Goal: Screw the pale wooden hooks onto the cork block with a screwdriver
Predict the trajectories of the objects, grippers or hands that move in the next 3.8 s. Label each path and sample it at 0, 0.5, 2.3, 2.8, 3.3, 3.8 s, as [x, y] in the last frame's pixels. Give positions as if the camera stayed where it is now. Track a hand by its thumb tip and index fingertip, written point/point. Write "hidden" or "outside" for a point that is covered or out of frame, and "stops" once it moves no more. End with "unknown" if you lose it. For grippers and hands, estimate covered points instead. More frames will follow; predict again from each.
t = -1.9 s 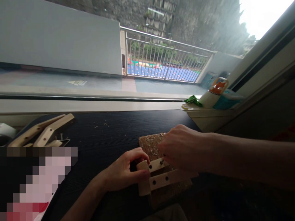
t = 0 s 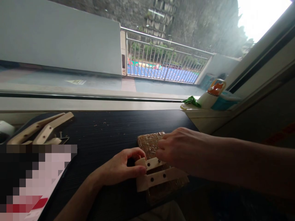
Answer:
black-handled screwdriver: [161, 159] [167, 154] [166, 156] [166, 154] stops
left hand: [147, 168]/[146, 163] [147, 168]/[147, 163] [147, 168]/[147, 163] [148, 169]/[149, 169] stops
right hand: [169, 158]/[168, 162] [171, 156]/[174, 157] [177, 158]/[176, 160] [171, 151]/[177, 157] unknown

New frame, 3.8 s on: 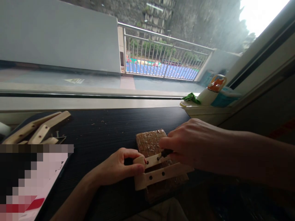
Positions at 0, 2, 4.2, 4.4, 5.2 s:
right hand: [175, 155]/[176, 157] [170, 147]/[174, 153] [176, 157]/[175, 162] unknown

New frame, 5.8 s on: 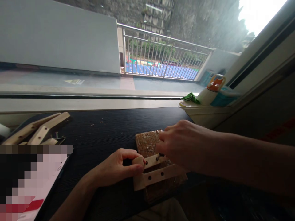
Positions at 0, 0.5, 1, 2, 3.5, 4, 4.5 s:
left hand: [145, 167]/[145, 169] [145, 168]/[145, 170] [145, 167]/[144, 171] [145, 167]/[143, 171] [145, 167]/[139, 174] [145, 167]/[140, 173] [145, 167]/[143, 171]
right hand: [170, 153]/[170, 155] [164, 151]/[171, 156] [163, 158]/[170, 163] [171, 154]/[174, 159] [170, 157]/[170, 163] [168, 152]/[176, 157] [169, 159]/[168, 165]

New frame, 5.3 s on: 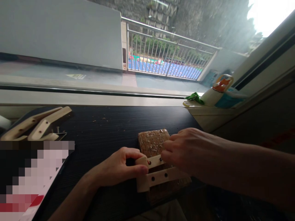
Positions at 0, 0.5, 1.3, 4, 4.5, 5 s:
black-handled screwdriver: [163, 158] [172, 152] [181, 144] hidden hidden hidden
left hand: [149, 169]/[145, 173] [148, 167]/[148, 167] [146, 145]/[158, 153] [68, 122]/[65, 118] unknown
right hand: [174, 162]/[173, 168] [174, 145]/[183, 150] [176, 147]/[172, 149] unknown

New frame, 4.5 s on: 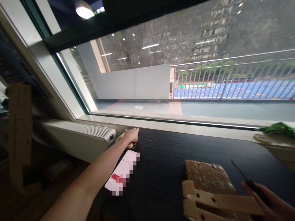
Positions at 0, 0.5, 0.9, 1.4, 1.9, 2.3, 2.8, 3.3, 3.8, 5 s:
black-handled screwdriver: hidden hidden [251, 184] [253, 184] [254, 184] [254, 185] [271, 187] [233, 208] [214, 197] hidden
small metal screw: hidden [158, 138] [192, 181] hidden hidden hidden hidden hidden hidden hidden

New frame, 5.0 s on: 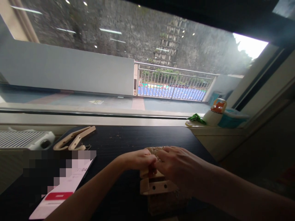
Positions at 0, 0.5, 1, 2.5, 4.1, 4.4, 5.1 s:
left hand: [156, 162]/[153, 171] [156, 162]/[153, 175] [152, 168]/[146, 175] [154, 166]/[150, 177] [149, 186]/[155, 169] [148, 186]/[152, 181] [152, 176]/[157, 183]
right hand: [158, 171]/[155, 174] [158, 164]/[160, 172] [158, 162]/[156, 169] [161, 161]/[159, 166] [165, 166]/[167, 171] unknown

